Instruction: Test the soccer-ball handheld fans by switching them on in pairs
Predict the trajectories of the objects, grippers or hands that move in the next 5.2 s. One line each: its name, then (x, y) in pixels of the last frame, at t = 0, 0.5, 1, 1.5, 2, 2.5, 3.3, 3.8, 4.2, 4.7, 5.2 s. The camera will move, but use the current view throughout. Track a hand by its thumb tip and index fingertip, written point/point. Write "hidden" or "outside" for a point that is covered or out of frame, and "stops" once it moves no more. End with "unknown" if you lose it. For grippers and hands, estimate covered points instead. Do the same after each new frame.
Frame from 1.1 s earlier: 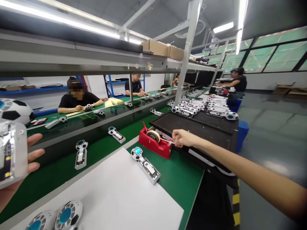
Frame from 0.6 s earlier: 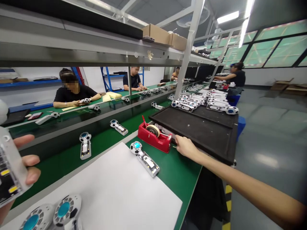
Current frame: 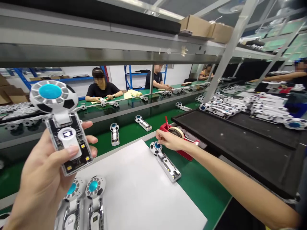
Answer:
soccer-ball handheld fan: (62, 127) (71, 126) (77, 126) (81, 146) (72, 153) (78, 147) (83, 147) (99, 143) (109, 141) (120, 139) (120, 139)
left hand: (88, 144)/(81, 123) (88, 146)/(84, 124) (94, 154)/(85, 123) (95, 137)/(90, 131) (87, 141)/(83, 145) (91, 147)/(84, 132) (96, 142)/(87, 130) (70, 139)/(73, 127) (78, 139)/(82, 132) (122, 158)/(119, 139) (125, 153)/(122, 140)
right hand: (160, 142)/(160, 140) (156, 143)/(159, 143) (156, 143)/(153, 141) (98, 167)/(97, 148) (85, 179)/(85, 174) (84, 171)/(80, 159) (87, 173)/(84, 155) unknown

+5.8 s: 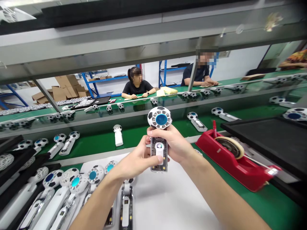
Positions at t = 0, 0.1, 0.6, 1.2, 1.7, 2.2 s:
left hand: (165, 155)/(160, 140) (165, 156)/(160, 140) (165, 159)/(161, 139) (166, 161)/(161, 137) (165, 166)/(162, 139) (165, 166)/(162, 137)

